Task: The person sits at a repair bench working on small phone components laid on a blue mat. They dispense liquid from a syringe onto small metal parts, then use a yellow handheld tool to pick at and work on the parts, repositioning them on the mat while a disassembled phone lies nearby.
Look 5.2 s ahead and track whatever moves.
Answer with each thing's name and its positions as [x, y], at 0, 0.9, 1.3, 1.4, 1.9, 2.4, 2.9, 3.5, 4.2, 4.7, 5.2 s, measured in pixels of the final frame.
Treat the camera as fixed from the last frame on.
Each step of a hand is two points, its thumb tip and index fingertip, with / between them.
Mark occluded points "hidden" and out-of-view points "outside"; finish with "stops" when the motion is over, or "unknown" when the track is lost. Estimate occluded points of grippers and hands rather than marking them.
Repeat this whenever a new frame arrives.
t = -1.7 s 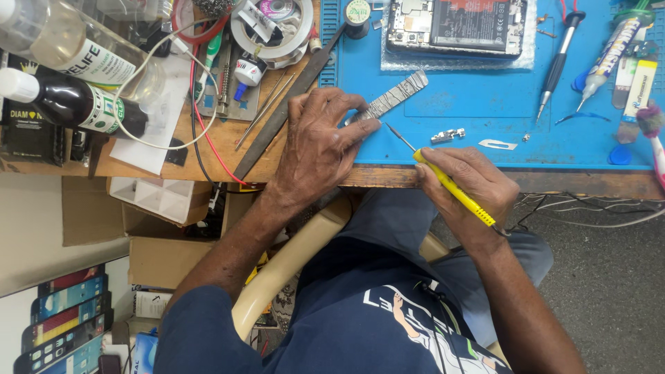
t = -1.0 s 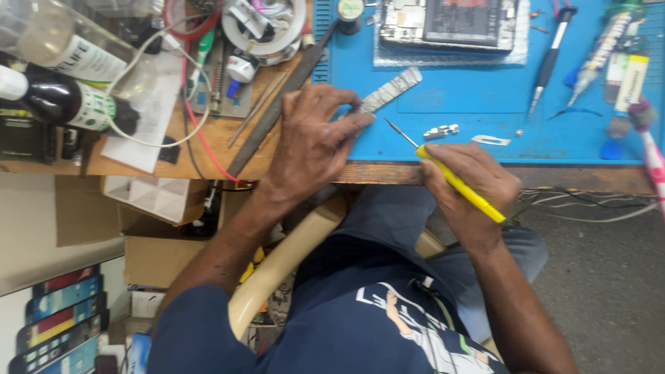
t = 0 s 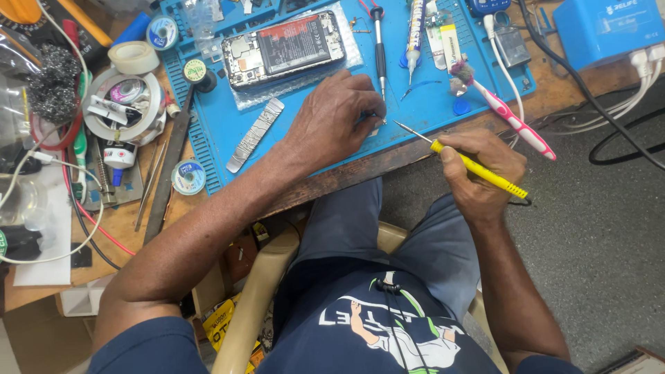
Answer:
yellow soldering iron: [470, 165] [464, 156] [462, 155] [462, 155] [464, 155] [462, 156] [459, 154] [460, 154] [462, 154] [466, 154] [470, 204]
left hand: [377, 121]/[375, 119] [360, 130]/[377, 121] [359, 132]/[378, 120] [359, 132]/[378, 120] [360, 130]/[379, 119] [357, 132]/[377, 120] stops
right hand: [448, 147]/[447, 139] [441, 140]/[441, 133] [440, 141]/[439, 133] [439, 141]/[439, 135] [440, 140]/[441, 135] [439, 139]/[439, 137] [438, 140]/[437, 135] [439, 139]/[438, 136] [441, 140]/[440, 136] [447, 141]/[446, 137] [452, 200]/[468, 179]

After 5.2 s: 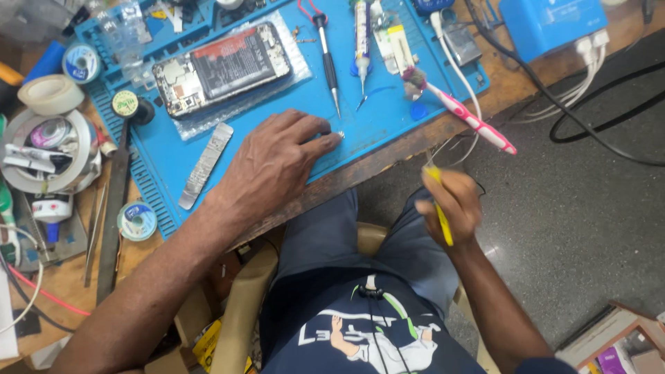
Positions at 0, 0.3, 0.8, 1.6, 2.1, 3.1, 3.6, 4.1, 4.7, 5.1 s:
yellow soldering iron: [441, 208] [455, 211] [461, 131] [434, 127] [436, 126] [436, 127] [434, 128] [435, 129] [449, 124] [491, 159]
left hand: [312, 152]/[335, 136] [313, 153]/[335, 137] [316, 154]/[335, 135] [314, 155]/[334, 132] [315, 153]/[334, 132] [314, 154]/[334, 133] [314, 154]/[334, 133] [314, 155]/[334, 134] [313, 150]/[331, 135] [264, 125]/[270, 116]
right hand: [422, 206]/[436, 183] [424, 198]/[432, 174] [414, 127]/[419, 125] [399, 121]/[402, 126] [401, 121]/[404, 125] [402, 120]/[405, 125] [401, 122]/[402, 125] [400, 122]/[402, 125] [416, 118]/[416, 121] [453, 133]/[457, 124]

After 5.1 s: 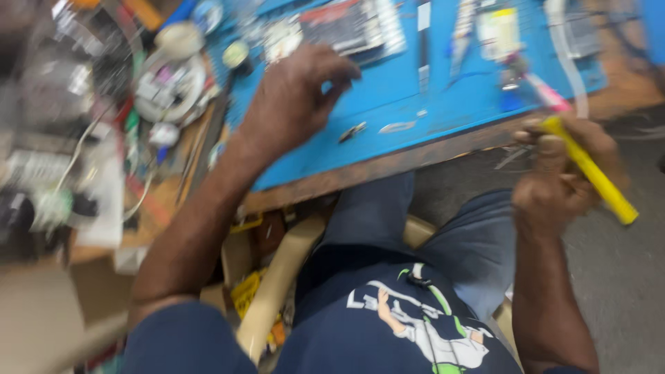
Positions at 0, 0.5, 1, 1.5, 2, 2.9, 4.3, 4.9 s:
yellow soldering iron: [582, 161] [440, 133] [425, 126] [409, 118] outside outside [516, 126] [516, 125]
flux syringe with green plunger: [461, 11] [461, 11] [461, 11] [461, 11] [461, 11] outside [343, 113] [344, 113]
small narrow circuit board: [352, 132] [352, 132] [351, 132] [346, 130] [370, 142] [384, 142] stops
flat silver metal strip: [288, 116] [289, 118] [266, 131] stops
scalpel blade: [397, 127] [397, 127] [397, 127] [386, 114] stops
left hand: [347, 91]/[355, 84] [295, 127]/[285, 108] [337, 144]/[335, 130] [341, 142]/[333, 133] [363, 153]/[361, 144] [357, 114]/[347, 68] [348, 129]/[310, 99] [352, 129]/[314, 99]
right hand: [543, 128]/[550, 118] [423, 120]/[415, 104] [402, 122]/[393, 107] [394, 115]/[388, 98] [615, 36]/outside outside [474, 117]/[512, 98] [474, 118]/[511, 99]

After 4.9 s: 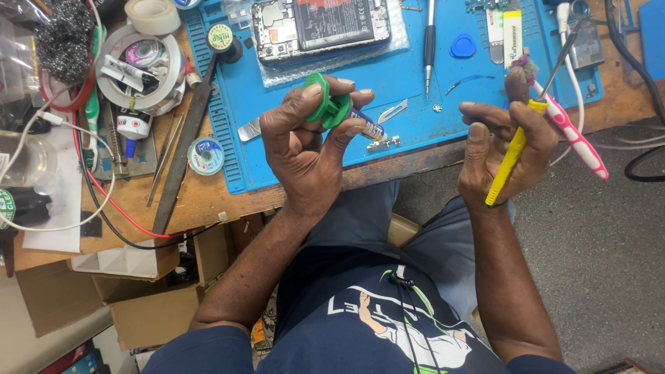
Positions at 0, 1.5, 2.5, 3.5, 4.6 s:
yellow soldering iron: [523, 134] [429, 134] [493, 155] stops
flux syringe with green plunger: [350, 114] [371, 131] [321, 117] [334, 121] [344, 117]
left hand: [357, 132]/[320, 98] [367, 150]/[376, 117] [233, 107]/[291, 63] [284, 98]/[339, 114] [298, 98]/[356, 109]
right hand: [478, 123]/[521, 107] [399, 144]/[403, 112] [454, 153]/[482, 125] [452, 151]/[483, 122] [450, 150]/[482, 119]

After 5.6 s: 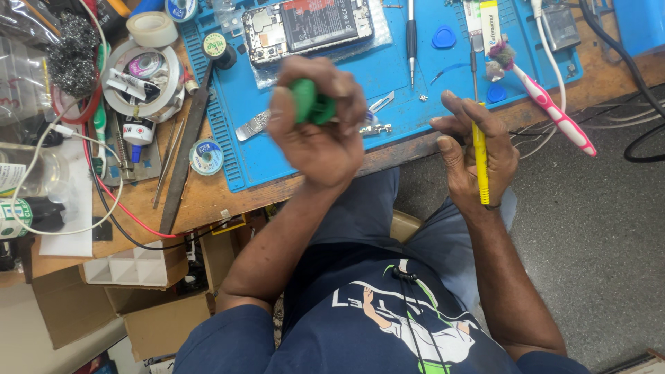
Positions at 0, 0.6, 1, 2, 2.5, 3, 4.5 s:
yellow soldering iron: [479, 135] [436, 91] [453, 93] [487, 53] [477, 50] [475, 54] [472, 57]
flux syringe with green plunger: [324, 108] [243, 91] [268, 99] stops
small narrow circuit board: [375, 129] [375, 129] [377, 134] [405, 78] [402, 75] [402, 77] [407, 81]
tiny silver connector: [423, 98] hidden hidden hidden [413, 68] [411, 69] [414, 73]
left hand: [276, 92]/[335, 92] [333, 118]/[327, 80] [370, 127]/[368, 125] [408, 83]/[408, 70] stops
right hand: [436, 139]/[466, 107] [420, 102]/[417, 52] [435, 95]/[437, 48] [430, 70]/[484, 12] [422, 69]/[471, 12] [416, 71]/[468, 10] [417, 72]/[467, 10]

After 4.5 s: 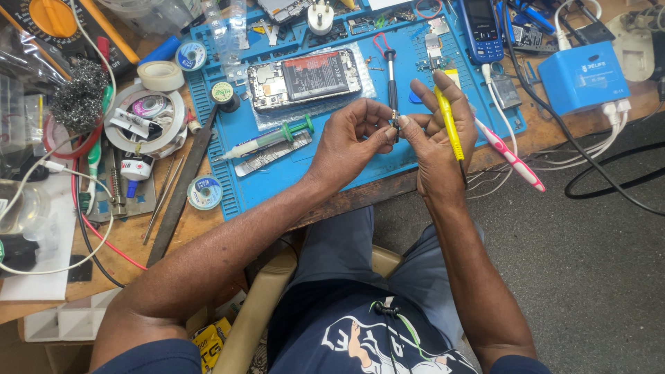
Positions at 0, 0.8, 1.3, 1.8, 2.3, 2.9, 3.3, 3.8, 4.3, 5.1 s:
yellow soldering iron: [445, 108] [444, 109] [473, 135] [454, 154] [448, 161] [463, 177] [462, 174] [464, 183] [452, 183] [451, 184]
small narrow circuit board: [396, 125] [395, 124] [377, 139] [367, 162] stops
left hand: [395, 129]/[393, 119] [393, 129]/[391, 119] [372, 143]/[380, 131] [356, 154]/[364, 157] [349, 173]/[365, 162] [344, 172]/[364, 162] stops
right hand: [401, 118]/[438, 73] [400, 121]/[436, 75] [435, 134]/[469, 100] [421, 155]/[443, 124] [415, 160]/[435, 130] [454, 171]/[451, 152] [449, 168]/[456, 152] [435, 176]/[434, 167] [419, 173]/[421, 170] [418, 174]/[419, 171]

